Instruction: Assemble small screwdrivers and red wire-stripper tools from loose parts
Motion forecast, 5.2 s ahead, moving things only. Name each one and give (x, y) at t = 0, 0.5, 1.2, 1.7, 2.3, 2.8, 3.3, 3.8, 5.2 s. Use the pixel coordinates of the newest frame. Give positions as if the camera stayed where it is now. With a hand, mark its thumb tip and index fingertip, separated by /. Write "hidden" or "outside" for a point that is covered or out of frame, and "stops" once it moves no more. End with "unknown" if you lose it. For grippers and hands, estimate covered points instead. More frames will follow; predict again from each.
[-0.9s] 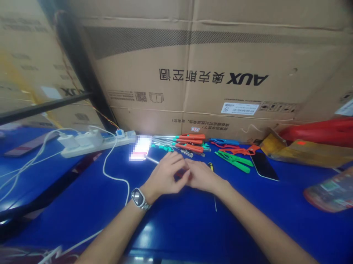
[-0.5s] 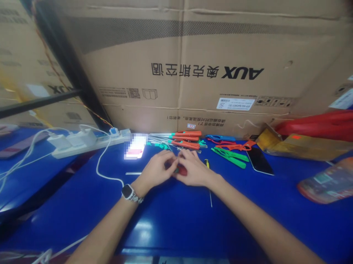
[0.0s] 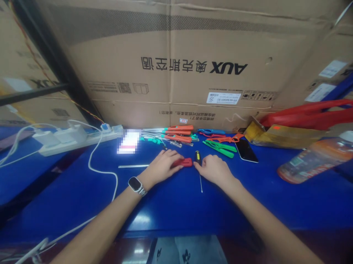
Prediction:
red-handled tool with long metal shaft: (163, 164) (152, 165) stops
black and yellow screwdriver: (199, 167) (183, 135) (184, 133) (190, 139) (191, 136) (187, 138) (184, 138) (187, 138) (187, 137)
left hand: (182, 166)/(184, 161) (169, 158)/(167, 157) (165, 152)/(165, 152) (170, 151)/(169, 151) (178, 159)/(176, 151) (181, 161)/(180, 158) (181, 161)/(180, 158) (181, 161)/(181, 157) (180, 164)/(179, 155)
right hand: (196, 162)/(204, 170) (179, 133)/(182, 139) (178, 132)/(181, 133) (185, 137)/(186, 138) (185, 137)/(187, 136) (182, 140)/(182, 139) (179, 142)/(178, 138) (180, 141)/(181, 138) (182, 140)/(184, 139)

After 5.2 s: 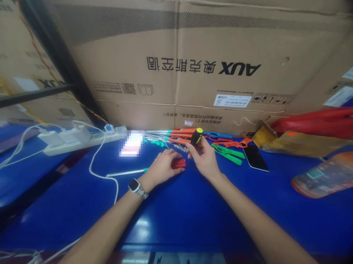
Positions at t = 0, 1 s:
right hand: (187, 145)/(189, 144) (182, 151)/(183, 147)

